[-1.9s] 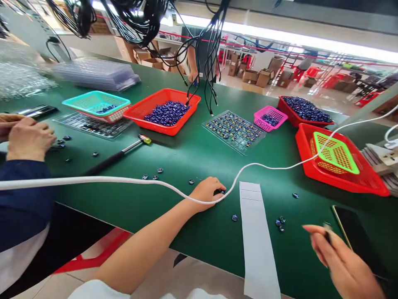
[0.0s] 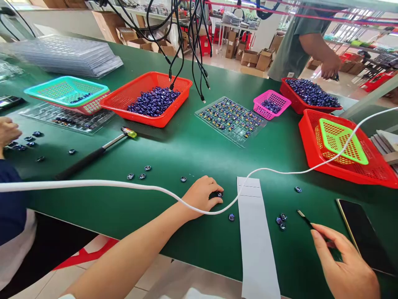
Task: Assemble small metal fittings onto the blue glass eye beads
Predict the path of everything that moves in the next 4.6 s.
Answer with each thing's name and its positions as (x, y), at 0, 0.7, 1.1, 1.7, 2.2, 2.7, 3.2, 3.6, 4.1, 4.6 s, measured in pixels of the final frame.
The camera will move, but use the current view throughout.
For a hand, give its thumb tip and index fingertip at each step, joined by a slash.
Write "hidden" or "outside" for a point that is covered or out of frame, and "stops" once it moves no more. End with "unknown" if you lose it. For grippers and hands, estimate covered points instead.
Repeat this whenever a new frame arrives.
left hand: (223, 199)/(224, 192) (220, 196)/(223, 191) (224, 213)/(228, 205) (275, 227)/(277, 222) (279, 229)/(280, 230) (284, 232)/(284, 232) (282, 233)/(282, 234) (276, 229)/(279, 236) (278, 226)/(285, 233) (261, 218)/(266, 220)
right hand: (316, 237)/(316, 229) (284, 228)/(291, 213) (282, 226)/(284, 210) (289, 230)/(285, 226) (294, 235)/(289, 234) (298, 235)/(289, 229) (298, 238)/(291, 236) (297, 237)/(289, 229) (302, 236)/(294, 228) (277, 236)/(286, 212)

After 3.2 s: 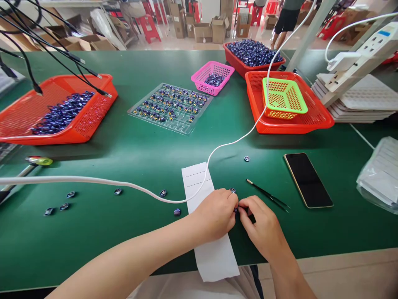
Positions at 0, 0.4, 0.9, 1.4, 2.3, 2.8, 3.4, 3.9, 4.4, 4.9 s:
white paper strip: (210, 236) (210, 236) (210, 236) (210, 236) (210, 236) (210, 236) (210, 236) (210, 236) (203, 217) (187, 216)
blue glass eye bead: (177, 212) (177, 212) (177, 212) (177, 212) (177, 212) (177, 212) (174, 222) (172, 232) (174, 232) (179, 232)
left hand: (230, 208)/(232, 209) (221, 207)/(227, 213) (220, 205)/(229, 209) (194, 206)/(202, 206) (152, 183)/(160, 178) (149, 197)/(159, 194) (144, 235)/(159, 224) (145, 257)/(153, 238) (150, 252)/(156, 236) (158, 248)/(164, 233)
right hand: (243, 208)/(238, 208) (242, 208)/(235, 203) (246, 205)/(239, 200) (228, 213)/(231, 187) (254, 144)/(261, 148) (202, 201)/(198, 194) (158, 235)/(138, 241) (176, 242)/(149, 241) (197, 222)/(192, 206) (178, 240)/(167, 235)

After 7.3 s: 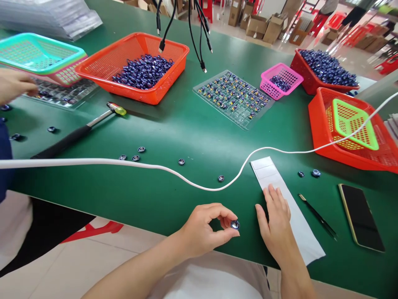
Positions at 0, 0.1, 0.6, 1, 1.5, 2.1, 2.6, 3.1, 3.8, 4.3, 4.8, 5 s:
blue glass eye bead: (234, 224) (235, 221) (225, 211) (226, 169) (222, 167) (235, 192) (249, 221) hidden hidden (241, 219) (242, 217) (245, 225)
blue bead with metal fitting: hidden hidden hidden hidden hidden (261, 210) (251, 230) (254, 229) (254, 233) (251, 231) (252, 222) hidden
left hand: (238, 232)/(236, 223) (238, 232)/(236, 223) (226, 218)/(226, 214) (227, 177)/(222, 175) (225, 169)/(222, 167) (250, 210)/(251, 199) (255, 230)/(251, 218) (256, 227)/(248, 221) (259, 230)/(253, 226) (249, 223)/(245, 221) (245, 226)/(248, 217) (247, 234)/(253, 228)
right hand: (260, 205)/(263, 187) (260, 206)/(264, 188) (270, 213)/(274, 195) (256, 136)/(255, 133) unknown

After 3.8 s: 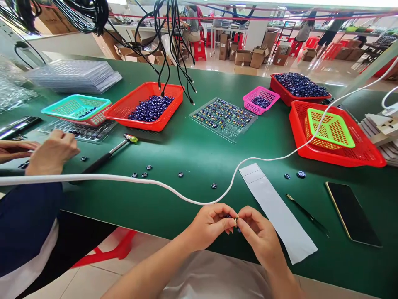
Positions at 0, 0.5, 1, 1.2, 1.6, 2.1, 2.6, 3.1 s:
left hand: (239, 222)/(237, 221) (235, 220)/(232, 219) (232, 224)/(236, 217) (234, 230)/(240, 226) (231, 231)/(238, 228) (236, 225)/(236, 217) (234, 220)/(237, 215) (234, 220)/(233, 217)
right hand: (240, 219)/(237, 223) (242, 228)/(238, 230) (242, 219)/(240, 224) (237, 221)/(238, 229) (237, 224)/(237, 231) (236, 216)/(238, 221) (236, 217)/(237, 222) (242, 226)/(239, 217)

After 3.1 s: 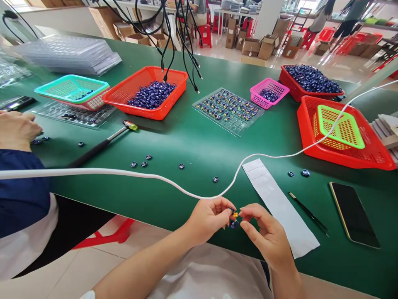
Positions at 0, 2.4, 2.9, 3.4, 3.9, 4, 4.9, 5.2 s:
handful of blue beads: hidden hidden hidden hidden hidden (260, 131) (244, 199) (244, 199)
right hand: (244, 222)/(241, 213) (262, 106)/(263, 106) (262, 98)/(264, 98) (265, 91)/(265, 92) (263, 110)/(263, 112) (258, 131)/(258, 133) (259, 209)/(251, 201) (261, 210)/(250, 203)

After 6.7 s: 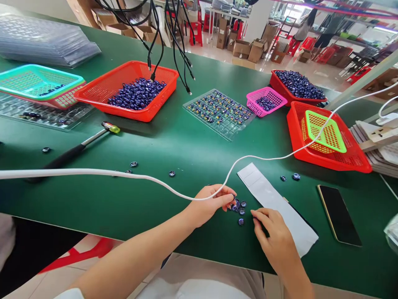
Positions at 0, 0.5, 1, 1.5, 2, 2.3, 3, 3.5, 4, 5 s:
left hand: (238, 197)/(235, 197) (243, 210)/(243, 208) (243, 213)/(246, 209) (241, 212)/(245, 209) (242, 211)/(248, 209) (243, 215)/(249, 211) (239, 206)/(240, 204) (244, 208)/(242, 205) (241, 204)/(239, 200) (241, 211)/(251, 203)
right hand: (258, 220)/(251, 212) (248, 223)/(243, 215) (250, 220)/(246, 209) (250, 217)/(245, 209) (249, 215)/(244, 212) (249, 215)/(245, 214) (263, 223)/(258, 216) (252, 218)/(251, 207) (247, 213)/(246, 209) (246, 210)/(245, 204)

